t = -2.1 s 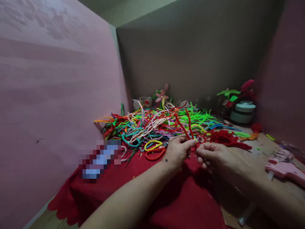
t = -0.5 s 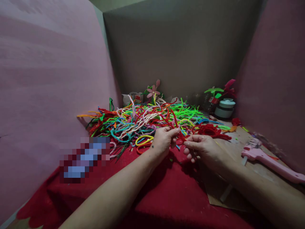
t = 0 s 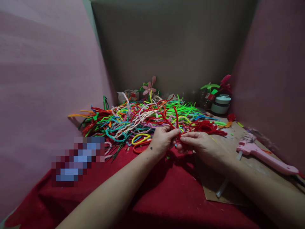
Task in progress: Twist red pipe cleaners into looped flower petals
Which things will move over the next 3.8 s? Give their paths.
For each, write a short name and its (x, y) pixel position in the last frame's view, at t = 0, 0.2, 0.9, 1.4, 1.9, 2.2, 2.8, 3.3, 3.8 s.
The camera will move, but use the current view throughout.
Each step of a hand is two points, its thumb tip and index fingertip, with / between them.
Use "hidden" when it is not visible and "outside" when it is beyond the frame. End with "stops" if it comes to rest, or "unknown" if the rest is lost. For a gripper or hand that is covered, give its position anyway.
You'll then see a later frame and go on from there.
left hand: (183, 129)/(176, 137) (185, 131)/(178, 137) (183, 130)/(181, 137) (180, 139)/(184, 140) (184, 141)/(177, 147) (188, 137)/(180, 145) (183, 138)/(183, 138) (185, 134)/(186, 136) (188, 139)/(179, 143)
right hand: (180, 139)/(178, 144) (180, 140)/(180, 146) (182, 138)/(181, 143) (185, 141)/(189, 145) (186, 143)/(187, 150) (188, 142)/(188, 148) (187, 138)/(188, 146) (187, 137)/(189, 142) (186, 143)/(187, 149)

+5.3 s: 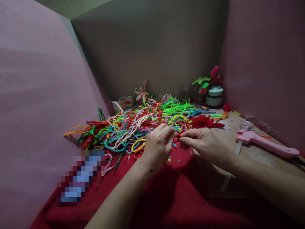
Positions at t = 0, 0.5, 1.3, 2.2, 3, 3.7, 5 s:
red pipe cleaner flower piece: (179, 135) (179, 136) (178, 139) (179, 142) (188, 134) (189, 132) (190, 137)
left hand: (176, 134)/(177, 137) (177, 131)/(177, 135) (178, 132)/(178, 138) (182, 134)/(179, 140) (189, 143)/(185, 136) (189, 140)/(186, 145) (186, 145)/(193, 143)
right hand: (181, 140)/(180, 147) (178, 140)/(178, 152) (175, 143)/(178, 153) (176, 143)/(177, 151) (186, 129)/(191, 130) (187, 125)/(190, 126) (184, 133)/(186, 132)

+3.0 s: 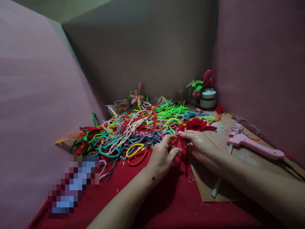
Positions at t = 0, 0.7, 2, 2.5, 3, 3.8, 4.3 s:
left hand: (181, 148)/(178, 141) (181, 146)/(179, 151) (178, 151)/(185, 149) (171, 142)/(174, 142) (170, 145)/(175, 146) (174, 150)/(174, 151) (174, 153)/(179, 151)
right hand: (178, 134)/(184, 135) (180, 130)/(183, 131) (177, 139)/(178, 137) (177, 147)/(179, 146) (178, 149)/(179, 149) (176, 148)/(180, 146) (176, 145)/(181, 146)

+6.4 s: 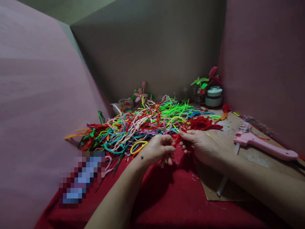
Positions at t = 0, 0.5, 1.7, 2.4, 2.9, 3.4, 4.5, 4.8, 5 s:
left hand: (178, 151)/(175, 148) (181, 142)/(176, 143) (177, 138)/(175, 140) (178, 141)/(177, 139) (177, 141)/(177, 141) (178, 140)/(179, 137) (173, 150)/(174, 149) (171, 148)/(172, 147) (175, 141)/(176, 140)
right hand: (178, 133)/(179, 141) (179, 132)/(181, 143) (179, 135)/(179, 136) (182, 137)/(184, 144) (178, 139)/(179, 144) (179, 136)/(180, 144) (179, 135)/(182, 138) stops

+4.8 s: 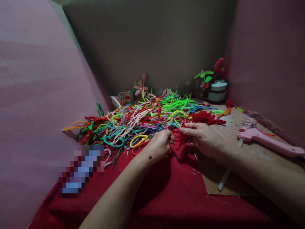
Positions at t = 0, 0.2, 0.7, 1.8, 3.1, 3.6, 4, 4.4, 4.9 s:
left hand: (171, 142)/(173, 142) (176, 135)/(177, 134) (186, 144)/(180, 149) (179, 136)/(176, 138) (176, 129)/(173, 135) (180, 132)/(176, 138) (181, 133)/(176, 143) stops
right hand: (180, 130)/(183, 134) (180, 128)/(184, 133) (183, 127)/(188, 132) (179, 132)/(181, 137) (177, 140)/(181, 151) (179, 136)/(181, 143) (182, 139)/(182, 144) stops

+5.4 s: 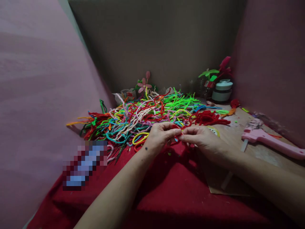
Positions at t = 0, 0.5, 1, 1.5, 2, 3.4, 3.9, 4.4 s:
red pipe cleaner flower piece: (180, 134) (183, 134) (182, 136) (180, 137) (181, 137) (189, 128) (189, 129) (183, 128)
left hand: (183, 131)/(180, 135) (184, 130)/(178, 135) (182, 127)/(181, 132) (181, 130)/(177, 134) (184, 130)/(181, 136) (194, 137)/(187, 142) (192, 138)/(187, 141) (180, 128)/(179, 131)
right hand: (181, 139)/(186, 143) (179, 139)/(188, 147) (179, 140)/(188, 148) (179, 144)/(188, 151) (179, 139)/(183, 150) (187, 123)/(188, 129) (186, 124)/(189, 129) (184, 131)/(185, 130)

